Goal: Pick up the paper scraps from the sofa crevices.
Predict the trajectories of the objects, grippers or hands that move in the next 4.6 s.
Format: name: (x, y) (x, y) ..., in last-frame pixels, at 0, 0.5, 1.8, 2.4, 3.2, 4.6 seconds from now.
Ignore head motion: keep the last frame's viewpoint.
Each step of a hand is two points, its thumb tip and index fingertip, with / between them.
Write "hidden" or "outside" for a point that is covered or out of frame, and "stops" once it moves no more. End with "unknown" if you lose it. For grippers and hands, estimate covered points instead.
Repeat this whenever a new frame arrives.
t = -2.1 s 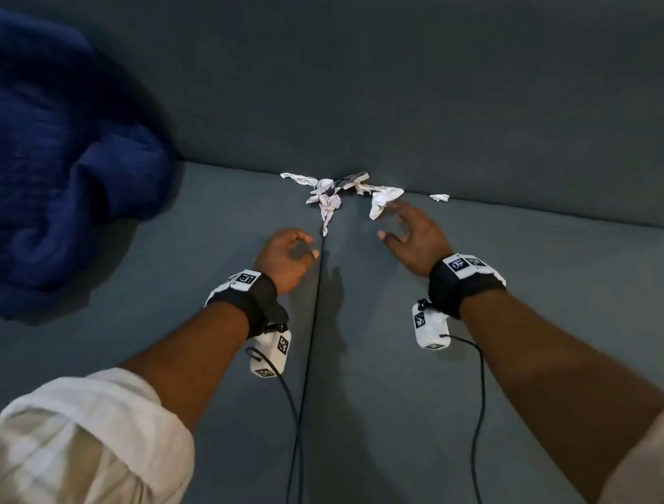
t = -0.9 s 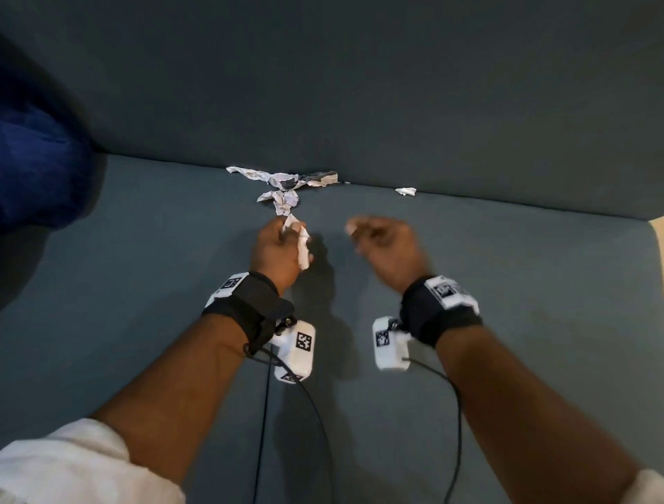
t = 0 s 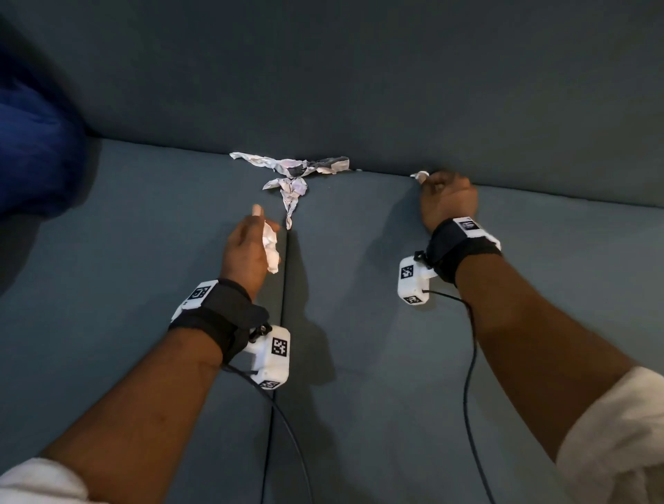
crumpled white paper scraps: (270, 247) (255, 222) (252, 247) (235, 247) (235, 232) (250, 254)
left hand: (255, 206)/(275, 232) (277, 213)/(268, 220) (240, 215)/(253, 237) (240, 223)/(247, 225) (221, 212)/(253, 237) (242, 210)/(255, 243)
right hand: (425, 174)/(424, 185) (277, 261)/(265, 269) (255, 275)/(247, 274) (328, 170)/(336, 149) (242, 275)/(236, 272) (261, 260)/(247, 259)

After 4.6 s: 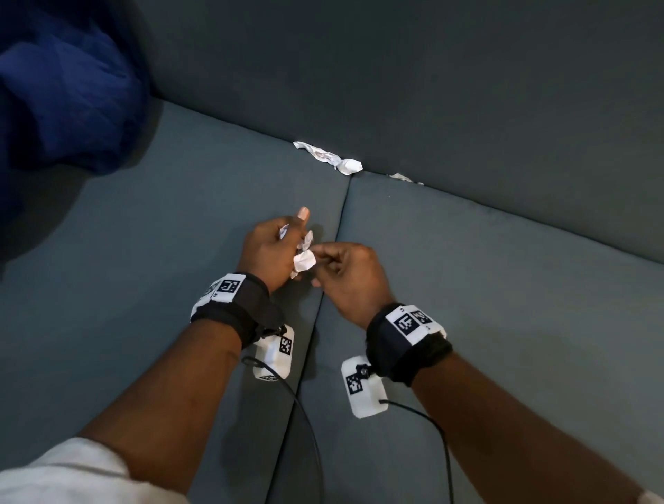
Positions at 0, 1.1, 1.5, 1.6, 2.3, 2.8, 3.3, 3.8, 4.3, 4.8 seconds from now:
crumpled white paper scraps: (302, 253) (284, 243) (284, 245) (288, 245) (296, 248) (298, 249) (302, 250) (300, 252) stops
left hand: (305, 207)/(309, 242) (277, 189)/(288, 235) (274, 189)/(295, 230) (277, 186)/(297, 236) (318, 221)/(290, 236) (318, 220)/(288, 238) (311, 210)/(290, 235) (316, 219)/(288, 237) stops
right hand: (315, 262)/(300, 257) (339, 157)/(344, 167) (342, 225)/(337, 230) (314, 253)/(312, 256) (393, 177)/(393, 184) (401, 174)/(398, 187) (408, 182)/(409, 197) (428, 184)/(420, 200) (407, 184)/(421, 194) (440, 231)/(436, 222)

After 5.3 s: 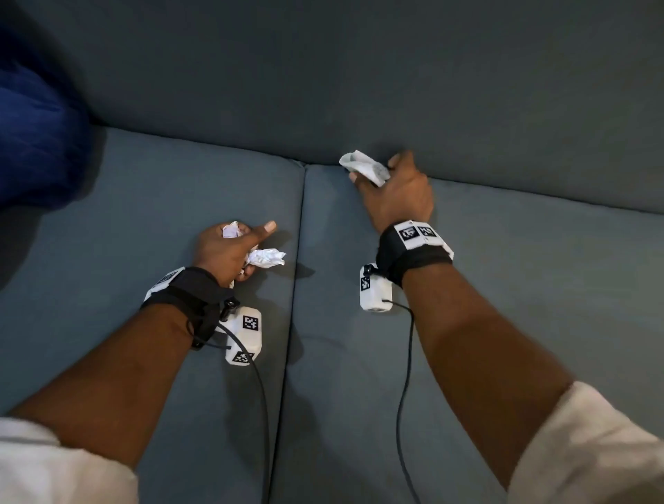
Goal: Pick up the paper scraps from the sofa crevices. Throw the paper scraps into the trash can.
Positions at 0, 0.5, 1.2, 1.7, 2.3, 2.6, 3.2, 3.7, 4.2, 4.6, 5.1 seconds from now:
crumpled white paper scraps: (257, 255) (257, 255) (266, 248) (288, 257) (351, 322) (400, 368) (597, 480) outside (588, 495) (576, 469) (576, 469)
left hand: (272, 219)/(245, 242) (273, 221)/(247, 241) (267, 218)/(258, 241) (312, 275)/(289, 260) (398, 375)/(381, 354) (502, 454)/(512, 458) outside outside outside outside outside
right hand: (352, 175)/(386, 171) (380, 179)/(395, 167) (277, 267)/(270, 255) (288, 287)/(298, 258) (392, 411)/(404, 339) outside/(486, 423) outside outside outside outside outside

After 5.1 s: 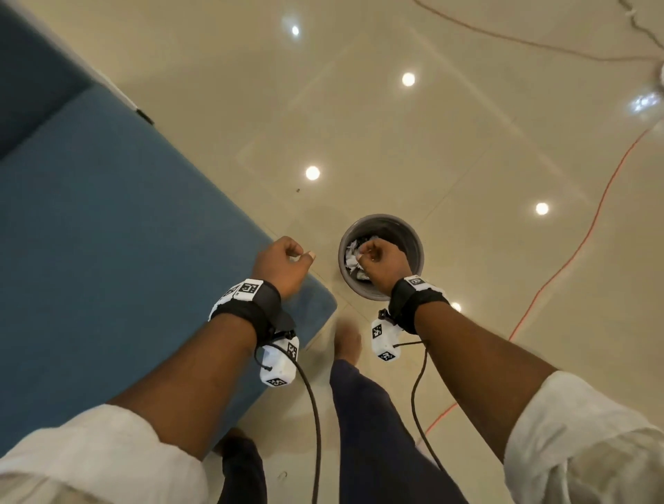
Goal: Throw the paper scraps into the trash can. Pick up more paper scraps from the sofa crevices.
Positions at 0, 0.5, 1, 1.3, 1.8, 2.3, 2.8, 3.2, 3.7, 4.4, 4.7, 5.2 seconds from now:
blue quilted blanket: outside outside outside outside outside outside outside outside outside (39, 298) (25, 274) (25, 274)
left hand: (312, 252)/(303, 255) outside outside outside outside outside outside outside outside outside outside outside
right hand: (360, 256)/(360, 254) (58, 376)/(62, 370) outside outside outside outside outside outside outside outside outside outside

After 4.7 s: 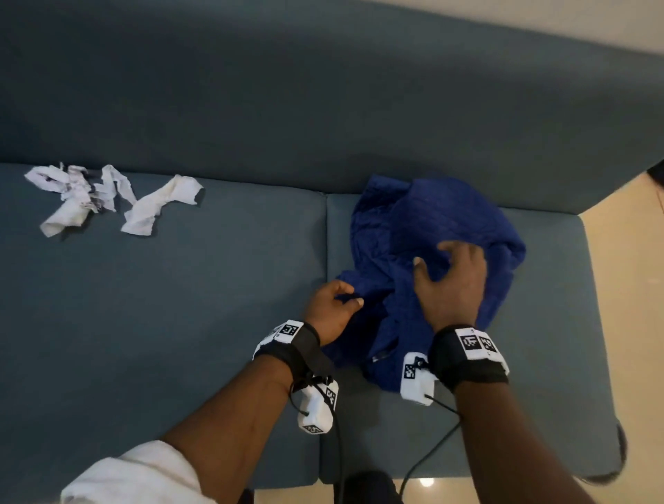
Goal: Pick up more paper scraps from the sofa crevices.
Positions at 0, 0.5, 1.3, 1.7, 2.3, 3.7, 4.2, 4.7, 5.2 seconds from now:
torn white paper strips: (104, 197) (104, 197) (104, 197) (104, 197) (104, 197) (107, 198) (115, 254) (108, 278) (94, 284)
left hand: (364, 302)/(355, 296) (179, 246)/(172, 248) (90, 217)/(116, 225) (54, 236)/(73, 254) (63, 239)/(83, 239) (35, 234)/(59, 246) (65, 247)/(75, 246) (49, 243)/(50, 263) (49, 265)/(38, 268)
right hand: (421, 261)/(442, 249) (213, 223)/(215, 219) (109, 236)/(107, 226) (99, 185)/(103, 179) (120, 204)/(116, 201) (87, 212)/(92, 214) (79, 217)/(70, 213) (79, 211)/(80, 203) (58, 232)/(52, 223)

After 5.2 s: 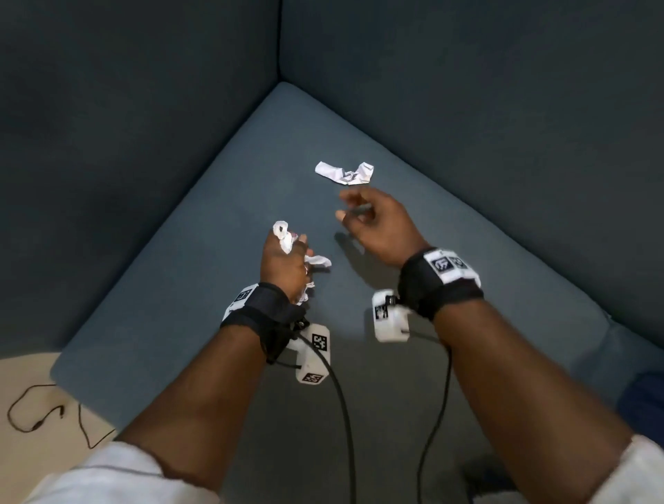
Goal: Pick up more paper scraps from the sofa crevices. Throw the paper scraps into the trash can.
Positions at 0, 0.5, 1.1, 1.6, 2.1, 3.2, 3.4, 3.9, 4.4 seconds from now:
torn white paper strips: (299, 258) (292, 275) (345, 292) (453, 362) outside outside outside outside outside
left hand: (303, 239)/(297, 241) (276, 249)/(290, 262) (405, 323)/(367, 286) (501, 422)/(502, 422) outside outside outside outside outside
right hand: (345, 218)/(341, 202) (336, 228)/(337, 235) (357, 340)/(337, 326) (478, 456)/(514, 393) outside outside outside outside outside

